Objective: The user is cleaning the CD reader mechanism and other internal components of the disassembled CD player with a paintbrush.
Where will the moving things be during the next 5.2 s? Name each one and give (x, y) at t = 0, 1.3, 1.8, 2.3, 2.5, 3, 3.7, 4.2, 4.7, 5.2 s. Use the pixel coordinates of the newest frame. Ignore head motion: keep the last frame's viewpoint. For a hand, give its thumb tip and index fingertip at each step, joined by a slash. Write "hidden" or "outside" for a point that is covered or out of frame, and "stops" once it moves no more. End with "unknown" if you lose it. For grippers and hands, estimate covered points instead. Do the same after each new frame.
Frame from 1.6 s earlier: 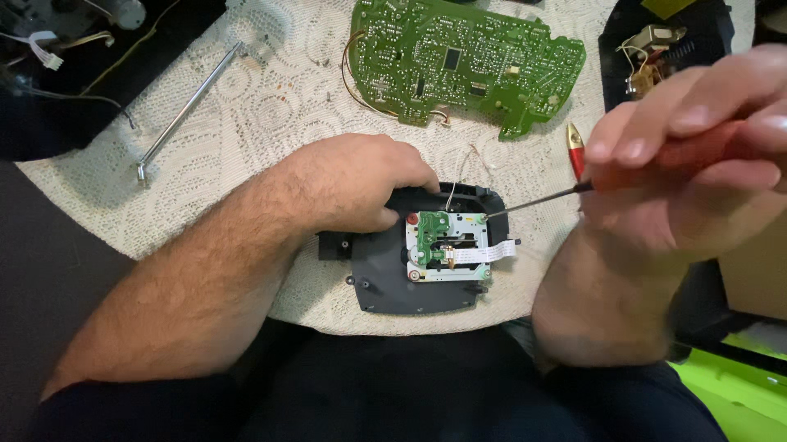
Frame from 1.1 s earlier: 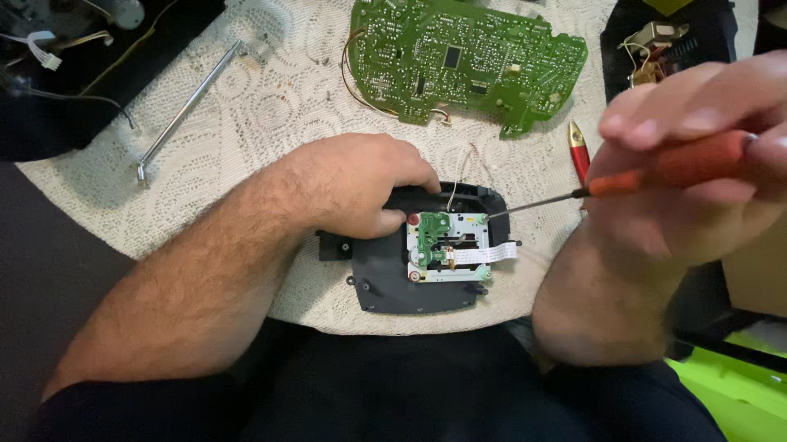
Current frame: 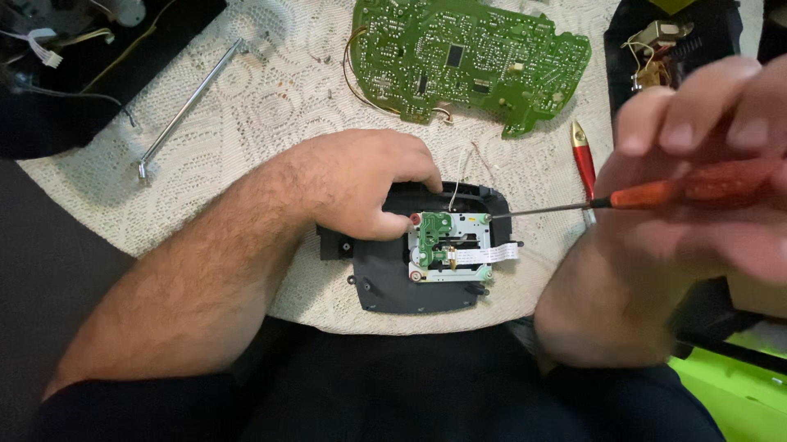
orange-handled screwdriver: (627, 199) (633, 203) (629, 205) (629, 217) (629, 211) (658, 240) (671, 206) (660, 192) (693, 214) (670, 256)
small silver screw: (489, 219) (486, 222) (487, 222) (486, 222) (488, 221) (485, 221) (480, 223) (476, 224) (524, 192) (502, 192)
left hand: (405, 223)/(434, 192) (405, 201)/(425, 182) (406, 201)/(426, 181) (404, 204)/(425, 184) (403, 203)/(424, 184) (403, 199)/(425, 187) (400, 196)/(423, 187) (409, 198)/(427, 180) (403, 195)/(425, 184) (403, 195)/(425, 184)
right hand: (779, 227)/(744, 152) (740, 215)/(754, 164) (781, 197)/(771, 168) (767, 269)/(776, 198) (764, 204)/outside outside (514, 230)/(492, 217) (501, 218)/(509, 229) (533, 196)/(542, 202) (608, 224)/(605, 192)

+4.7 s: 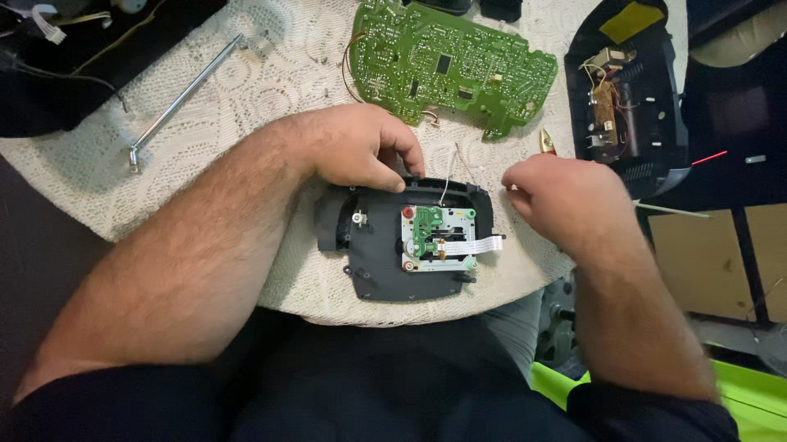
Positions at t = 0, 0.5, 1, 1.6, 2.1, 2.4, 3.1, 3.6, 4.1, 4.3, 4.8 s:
orange-handled screwdriver: (646, 206) (633, 236) (612, 286) (598, 280) (595, 281) (590, 275) (578, 270) (581, 272) (579, 276) (589, 275) (600, 281)
left hand: (398, 188)/(418, 179) (398, 189)/(418, 180) (399, 188)/(421, 177) (397, 201)/(421, 181) (395, 203)/(419, 180) (394, 201)/(405, 188) (393, 200)/(400, 194) stops
right hand: (512, 194)/(519, 199) (580, 213)/(577, 185) (753, 328)/(745, 308) (754, 307)/(716, 301) (738, 318)/(720, 302) (736, 289)/(708, 295) (703, 312)/(706, 289) (736, 292)/(705, 303) (730, 297)/(700, 318) (715, 346)/(681, 296) (741, 335)/(711, 284)

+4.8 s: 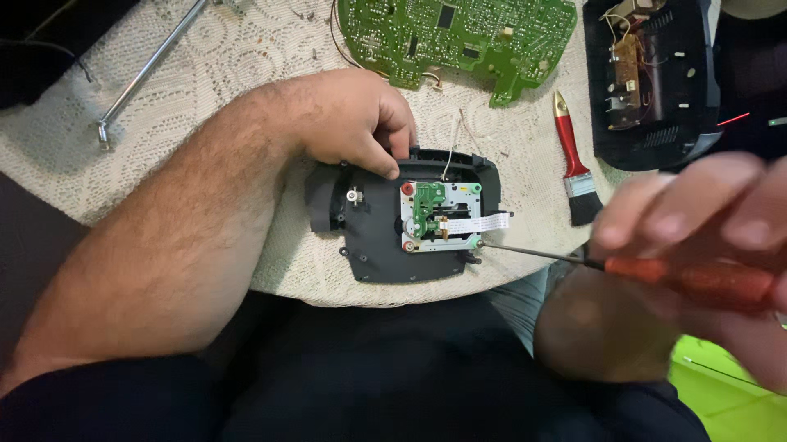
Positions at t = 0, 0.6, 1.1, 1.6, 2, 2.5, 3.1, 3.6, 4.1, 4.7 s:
orange-handled screwdriver: (621, 266) (627, 256) (621, 266) (634, 262) (638, 272) (642, 267) (631, 262) (632, 278) (636, 286) (638, 285)
left hand: (391, 174)/(399, 167) (388, 176)/(396, 168) (389, 177)/(396, 170) (388, 176)/(396, 169) (388, 176)/(397, 171) (391, 177)/(396, 167) (392, 149)/(403, 143) (393, 156)/(401, 160) (389, 171)/(393, 175) (372, 144)/(372, 146)
right hand: outside/(757, 272) (778, 291)/(727, 242) outside/(703, 273) (784, 304)/(729, 278) outside/(731, 263) (750, 353)/(768, 270) outside/(725, 273) outside/(722, 285) (769, 358)/(730, 281) (752, 342)/(722, 296)

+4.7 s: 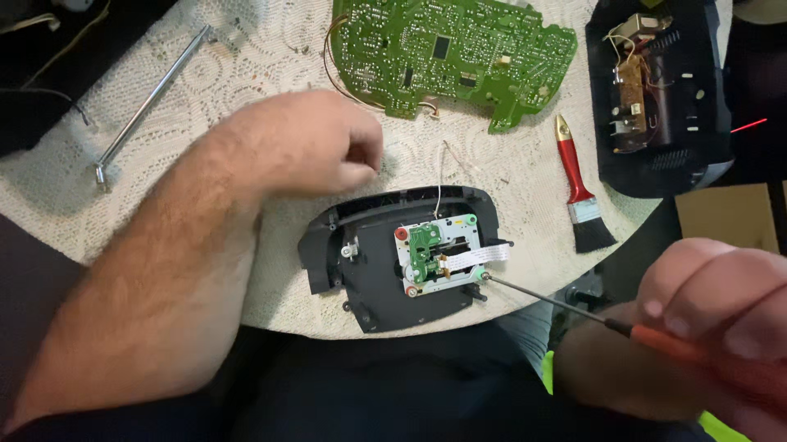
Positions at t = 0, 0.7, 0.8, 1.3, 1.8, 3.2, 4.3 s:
orange-handled screwdriver: (646, 335) (638, 344) (639, 344) (641, 350) (642, 353) hidden (626, 295)
black plastic cover with CD reader mechanism: (403, 258) (413, 270) (415, 271) (417, 273) (418, 279) (405, 250) (407, 251)
left hand: (369, 178)/(369, 178) (381, 224)/(394, 209) (382, 214)/(407, 205) (386, 216)/(414, 215) (405, 229)/(396, 226) (390, 210)/(407, 191) (387, 210)/(406, 191)
right hand: (770, 413)/(737, 352) (683, 367)/(704, 368) (674, 367)/(710, 371) (649, 359)/(718, 373) (698, 378)/(719, 377) (558, 349)/(565, 335) (483, 291)/(483, 280)

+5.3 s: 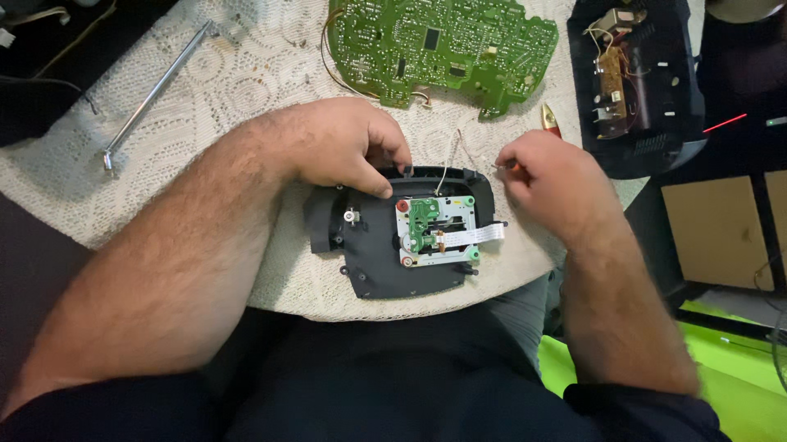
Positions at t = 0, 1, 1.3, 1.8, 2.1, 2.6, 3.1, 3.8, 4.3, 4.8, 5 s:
orange-handled screwdriver: hidden (571, 314) (504, 292) (496, 292) (493, 292) (477, 293) (466, 292) (493, 298) (458, 296) (449, 307) (446, 309)
right hand: (508, 175)/(505, 172) (746, 399)/(714, 374) (642, 337)/(645, 351) (628, 324)/(625, 347) (598, 346)/(618, 339) (639, 369)/(595, 356) (593, 316)/(550, 358) (642, 368)/(572, 289) (613, 310)/(555, 363) (603, 344)/(524, 385) (604, 433)/(561, 353)

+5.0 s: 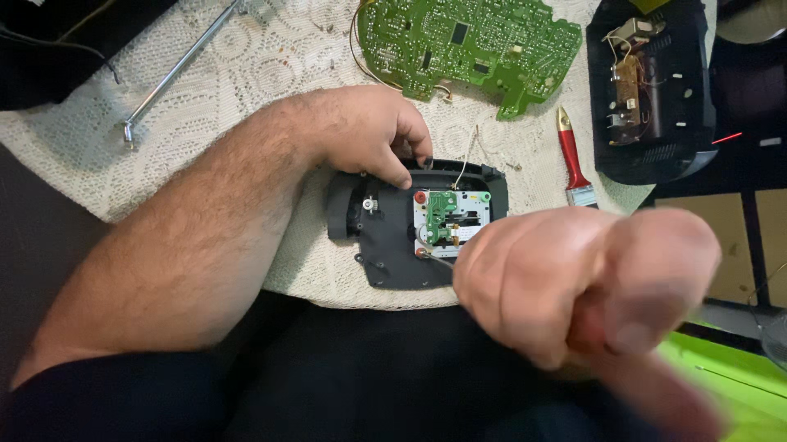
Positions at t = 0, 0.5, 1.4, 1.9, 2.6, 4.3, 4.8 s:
orange-handled screwdriver: (504, 290) (517, 297) (520, 285) (520, 280) (530, 274) (522, 278) (627, 242)
left hand: (402, 185)/(419, 169) (404, 184)/(420, 169) (383, 34)/(393, 46) outside (401, 115)/(398, 123) (416, 246)/(418, 250) (414, 260)/(416, 250)
right hand: (678, 409)/(622, 336) (575, 343)/(633, 364) (655, 358)/(653, 347) (647, 323)/(617, 328) (568, 290)/(628, 297) (593, 334)/(585, 327) unknown

